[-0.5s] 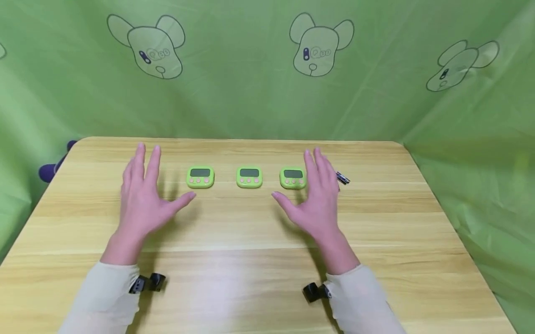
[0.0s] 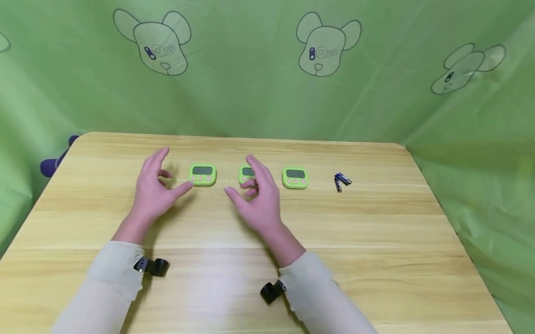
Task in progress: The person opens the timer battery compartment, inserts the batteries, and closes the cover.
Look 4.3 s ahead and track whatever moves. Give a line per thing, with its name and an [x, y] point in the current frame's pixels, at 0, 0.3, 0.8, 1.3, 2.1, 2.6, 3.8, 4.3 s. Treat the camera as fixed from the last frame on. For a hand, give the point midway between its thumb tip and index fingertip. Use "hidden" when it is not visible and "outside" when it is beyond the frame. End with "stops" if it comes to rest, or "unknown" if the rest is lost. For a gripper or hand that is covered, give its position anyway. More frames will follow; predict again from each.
green digital timer: [202, 174] [202, 174] [202, 174] [204, 175] [201, 180] [210, 190] [255, 203] [252, 206]
left hand: [195, 165] [196, 170] [203, 172] [208, 177] [205, 181] [215, 190] [261, 198] [260, 201]
right hand: [251, 172] [231, 171] [229, 172] [227, 175] [225, 182] [233, 194] [276, 214] [278, 202]

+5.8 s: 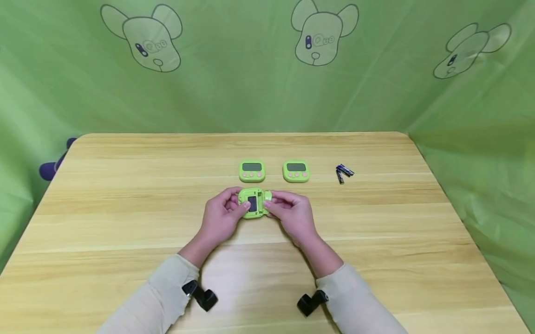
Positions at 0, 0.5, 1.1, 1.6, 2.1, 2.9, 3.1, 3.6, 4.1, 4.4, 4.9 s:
green battery cover: [267, 202] [285, 207] [291, 204] stops
dark blue AAA battery: [340, 176] [340, 176] [340, 176] [340, 176] [340, 176] [337, 176] [338, 177] [348, 177] [346, 183] [337, 182] [306, 190]
right hand: [279, 198] [297, 203] [304, 200] [322, 195] [351, 185] [353, 182] [355, 180] [362, 176] [361, 176] [348, 181] [317, 190]

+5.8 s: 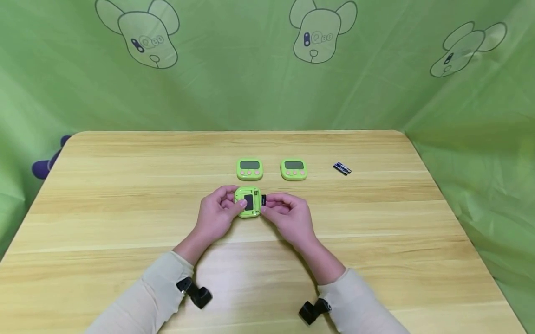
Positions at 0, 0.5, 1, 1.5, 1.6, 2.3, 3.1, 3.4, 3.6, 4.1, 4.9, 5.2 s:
green battery cover: [290, 200] [290, 200] [290, 200] [290, 200] [290, 200] [289, 201] [288, 201] [287, 205] [288, 205] [280, 202] [263, 204] [259, 203]
right hand: [276, 203] [272, 205] [269, 212] [269, 201] [268, 200] [269, 199] [301, 196] [302, 201] [302, 203] [295, 200] [279, 201] [275, 202]

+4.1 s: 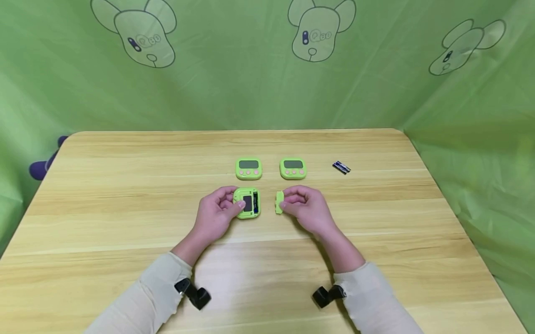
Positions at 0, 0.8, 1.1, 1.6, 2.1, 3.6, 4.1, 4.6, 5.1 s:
green digital timer: [247, 203] [247, 203] [247, 203] [246, 203] [247, 204] [243, 192] [238, 188] [211, 182] [203, 171]
green battery cover: [279, 202] [262, 204] [258, 203] [256, 203] [256, 204] hidden hidden hidden hidden
left hand: [256, 196] [255, 196] [255, 197] [255, 196] [254, 197] [247, 190] [239, 188] [214, 182] [207, 171]
right hand: [294, 199] [278, 201] [274, 201] [273, 202] [273, 201] [266, 195] [264, 190] [235, 188] [226, 174]

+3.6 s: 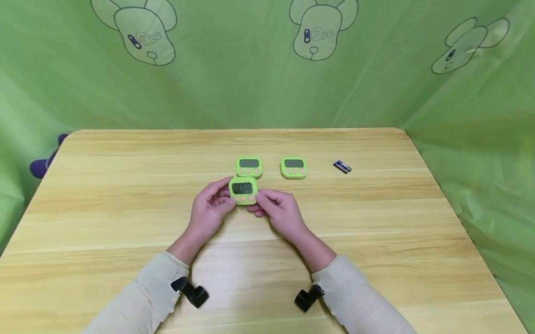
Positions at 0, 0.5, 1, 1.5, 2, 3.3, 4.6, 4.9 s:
green digital timer: [243, 191] [238, 188] [211, 182] [204, 170] stops
left hand: [247, 190] [240, 187] [215, 181] [207, 170] [208, 167] [222, 187] [254, 169] [255, 175]
right hand: [266, 195] [264, 189] [236, 187] [227, 173] [229, 170] [250, 193] [272, 171] [273, 180]

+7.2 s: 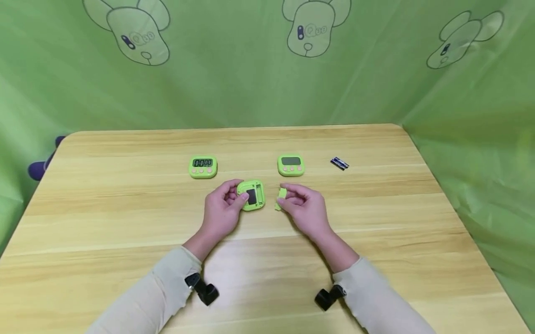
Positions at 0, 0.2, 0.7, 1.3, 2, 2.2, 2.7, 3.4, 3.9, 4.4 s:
green battery cover: [281, 198] [291, 200] [294, 202] [294, 202] [294, 202] [294, 202] [294, 202] hidden hidden hidden
dark blue AAA battery: [338, 164] [338, 164] [338, 164] [338, 164] [334, 170] [331, 168] [323, 174] [284, 190] [263, 196] [260, 196]
right hand: [292, 193] [301, 196] [310, 192] [349, 169] [347, 170] [346, 169] [334, 174] [297, 191] [278, 199] [275, 201]

